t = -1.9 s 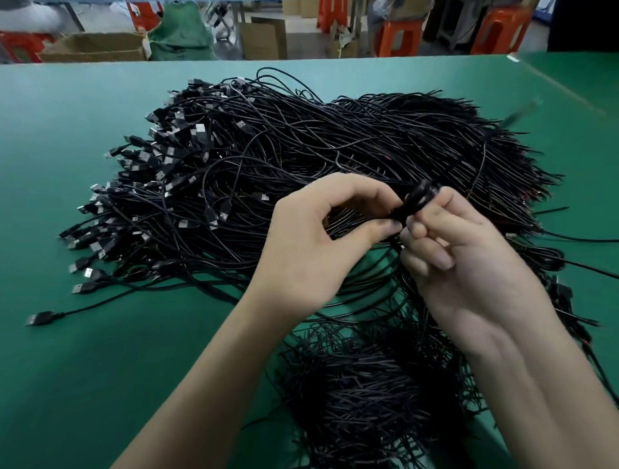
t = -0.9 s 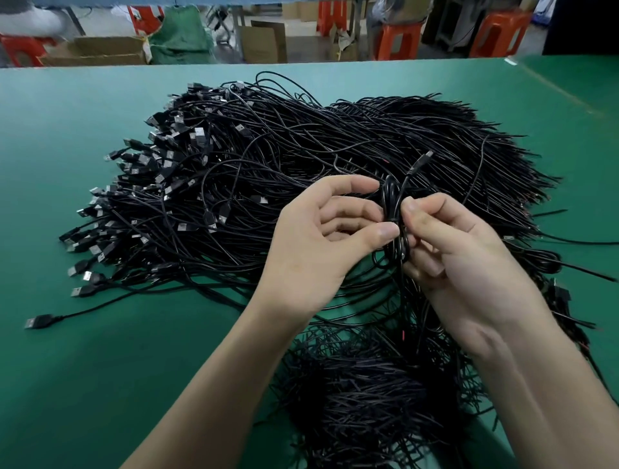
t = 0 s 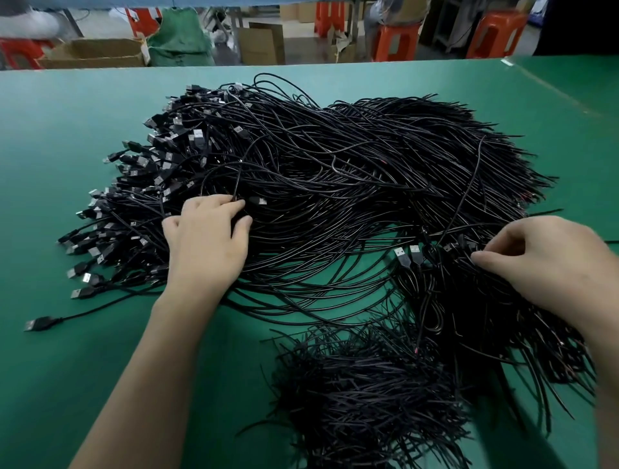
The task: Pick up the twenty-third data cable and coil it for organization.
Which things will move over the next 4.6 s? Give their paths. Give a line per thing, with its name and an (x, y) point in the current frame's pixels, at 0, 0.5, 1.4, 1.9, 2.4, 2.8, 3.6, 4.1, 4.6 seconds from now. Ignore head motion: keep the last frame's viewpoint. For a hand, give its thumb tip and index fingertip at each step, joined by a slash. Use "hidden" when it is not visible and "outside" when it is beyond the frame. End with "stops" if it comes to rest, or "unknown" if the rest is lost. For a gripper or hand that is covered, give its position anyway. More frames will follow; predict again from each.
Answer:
black USB cable: (474, 269) (478, 268) (490, 267) stops
black USB cable: (238, 193) (317, 198) (352, 220) (381, 172) (453, 129) (343, 148) (450, 223) (348, 236) (428, 191)
left hand: (246, 213)/(242, 200) (323, 217)/(321, 192) (337, 236)/(359, 177) (318, 161)/(341, 151) (379, 191)/(384, 176) (283, 60)/(318, 65) (402, 267)/(425, 254) (339, 198)/(322, 223) (362, 215)/(376, 240)
right hand: (468, 254)/(486, 266) (407, 196)/(386, 243) (350, 222)/(341, 264) unknown

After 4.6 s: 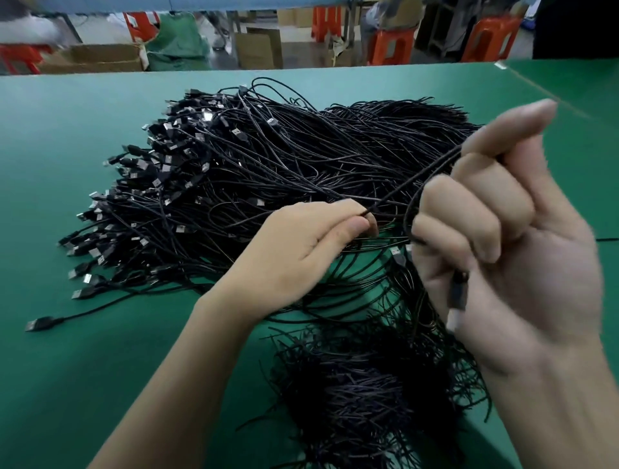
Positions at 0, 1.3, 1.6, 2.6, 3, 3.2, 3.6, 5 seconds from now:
black USB cable: (421, 189) (470, 171) (451, 166) (451, 176) (363, 235) (380, 222) (374, 233) (364, 207)
left hand: (358, 213)/(372, 237) (318, 212)/(314, 249) (316, 206)/(327, 186) (377, 245)/(378, 260) (345, 183)/(312, 140) (366, 204)/(378, 171) (360, 205)/(358, 224) (350, 178)/(371, 185)

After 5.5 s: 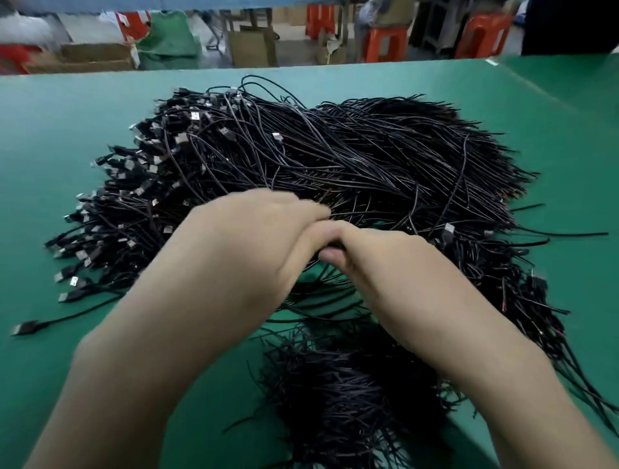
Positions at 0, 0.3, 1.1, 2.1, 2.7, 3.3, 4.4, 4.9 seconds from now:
black USB cable: hidden hidden (366, 193) (444, 170) (427, 187) (363, 203) (337, 220) (345, 226)
black twist tie: hidden hidden hidden hidden (358, 327) (345, 193) (335, 221) (352, 231)

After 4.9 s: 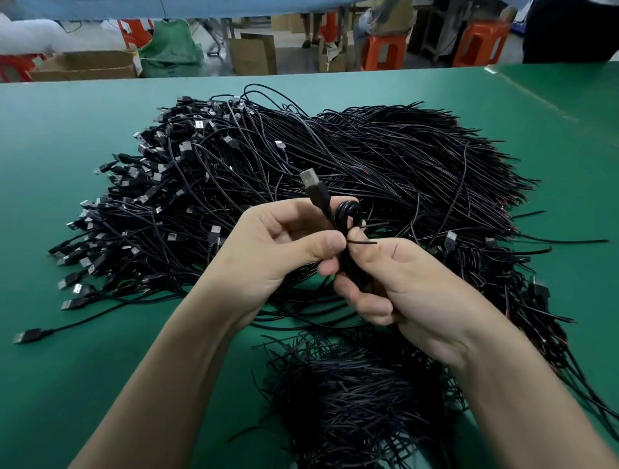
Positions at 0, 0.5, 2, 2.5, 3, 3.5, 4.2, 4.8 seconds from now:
black USB cable: (350, 237) (344, 220) (340, 225) (350, 218) (355, 235) (368, 223) (337, 239) (358, 225)
black twist tie: (357, 242) (364, 234) (351, 228) (362, 219) (363, 222) (373, 230) (348, 220) (368, 225)
left hand: (340, 244)/(351, 215) (348, 236)/(350, 227) (341, 226)/(355, 211) (349, 223)/(361, 210) (356, 225)/(357, 213) (352, 232)/(373, 200) (334, 207)/(319, 217) (338, 225)/(360, 211)
right hand: (345, 228)/(321, 271) (353, 214)/(352, 259) (350, 229)/(357, 202) (364, 213)/(378, 226) (364, 211)/(382, 222) (365, 220)/(388, 226) (349, 215)/(366, 228) (374, 212)/(390, 226)

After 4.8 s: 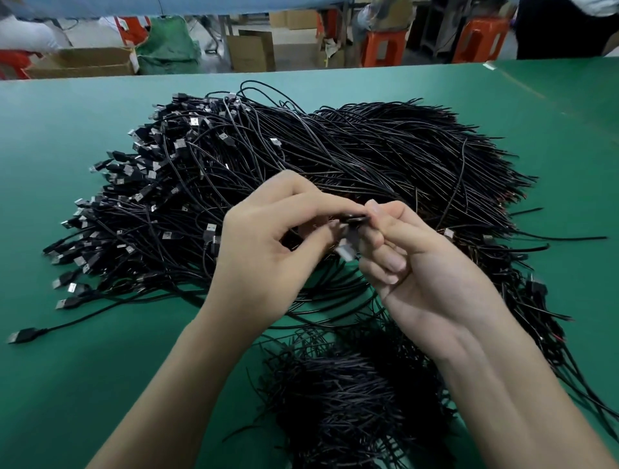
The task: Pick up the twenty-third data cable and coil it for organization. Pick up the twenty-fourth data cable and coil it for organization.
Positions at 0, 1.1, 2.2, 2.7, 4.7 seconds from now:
black USB cable: (353, 222) (360, 213) (360, 191) (351, 226) (470, 262)
black twist tie: (363, 221) (361, 223) (348, 205) hidden hidden
left hand: (334, 222)/(355, 208) (341, 230)/(358, 205) (338, 213)/(347, 185) (343, 237)/(354, 209) (276, 168)/(285, 166)
right hand: (369, 209)/(385, 222) (366, 220)/(379, 220) (381, 211)/(347, 211) (411, 180)/(384, 147) (343, 203)/(292, 262)

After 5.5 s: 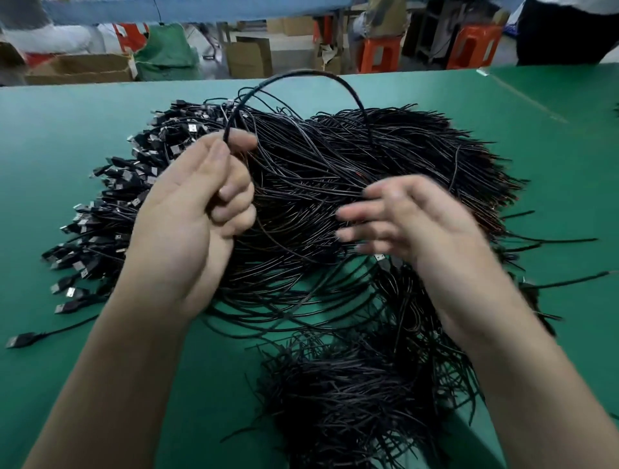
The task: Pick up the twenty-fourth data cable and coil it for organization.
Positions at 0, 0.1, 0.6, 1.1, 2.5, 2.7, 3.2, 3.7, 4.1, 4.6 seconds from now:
black USB cable: (242, 106) (237, 117) (302, 239) (449, 193) (420, 243) (410, 179) (377, 234) (346, 245) (379, 228) (360, 211)
left hand: (229, 152)/(257, 153) (242, 150)/(267, 130) (222, 133)/(224, 84) (377, 329)/(384, 311) (384, 261)/(400, 255) (355, 238)/(350, 252) (343, 221)/(379, 232) (341, 220)/(329, 239) (354, 233)/(377, 254) (333, 238)/(324, 247)
right hand: (384, 186)/(364, 193) (315, 223)/(293, 246) (297, 247)/(273, 277) (477, 158)/(452, 153) (480, 133)/(426, 127) (390, 190)/(358, 188) (430, 156)/(398, 172) (351, 218)/(332, 276) (429, 157)/(406, 182) (341, 222)/(332, 242)

